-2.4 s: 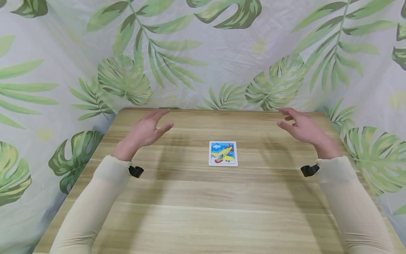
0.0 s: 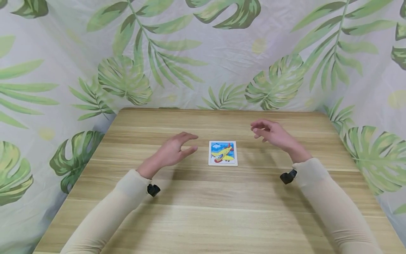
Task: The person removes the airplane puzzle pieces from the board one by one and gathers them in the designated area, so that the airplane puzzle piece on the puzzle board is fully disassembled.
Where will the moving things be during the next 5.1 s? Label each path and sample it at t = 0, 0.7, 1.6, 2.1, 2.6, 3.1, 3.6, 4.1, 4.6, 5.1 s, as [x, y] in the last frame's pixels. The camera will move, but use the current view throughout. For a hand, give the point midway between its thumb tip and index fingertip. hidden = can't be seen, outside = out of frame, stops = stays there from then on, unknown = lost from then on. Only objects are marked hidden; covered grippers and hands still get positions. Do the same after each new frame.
left hand: [190, 142] [197, 151] [203, 158] [205, 159] stops
right hand: [244, 128] [236, 130] [226, 134] [222, 136] [217, 137] [213, 138] [211, 139] stops

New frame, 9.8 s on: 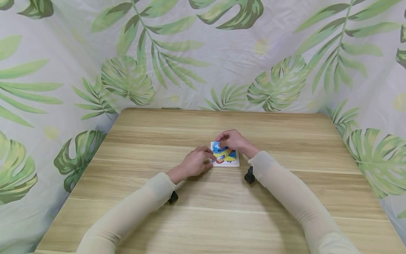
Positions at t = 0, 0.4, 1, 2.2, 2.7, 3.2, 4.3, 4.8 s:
blue puzzle piece with white cloud: [217, 146] [219, 146] [224, 145] [241, 142] [245, 143] [245, 144] stops
right hand: [210, 143] [213, 142] [218, 141] [234, 139] [238, 140] [239, 141] [239, 140] [232, 138]

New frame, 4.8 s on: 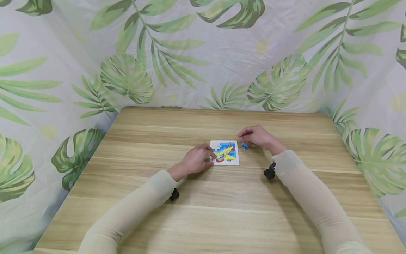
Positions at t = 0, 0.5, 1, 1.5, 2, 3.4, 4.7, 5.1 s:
right hand: [232, 137] [226, 137] [220, 138] [217, 140] [217, 141] [209, 142] stops

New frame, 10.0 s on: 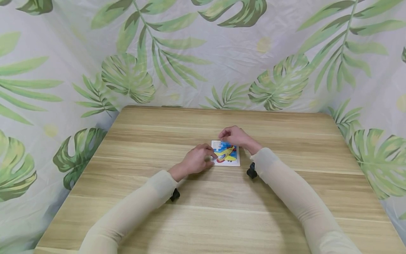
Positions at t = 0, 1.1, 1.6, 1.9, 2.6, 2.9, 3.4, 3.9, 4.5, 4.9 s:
blue sky puzzle piece: [225, 145] [225, 145] [225, 145] [225, 145] [223, 145] [224, 144] [229, 143] [236, 141] [249, 140] [256, 142]
right hand: [213, 139] [215, 140] [216, 141] [216, 141] [216, 142] [217, 141] [220, 138] [229, 136] [241, 136] [247, 138]

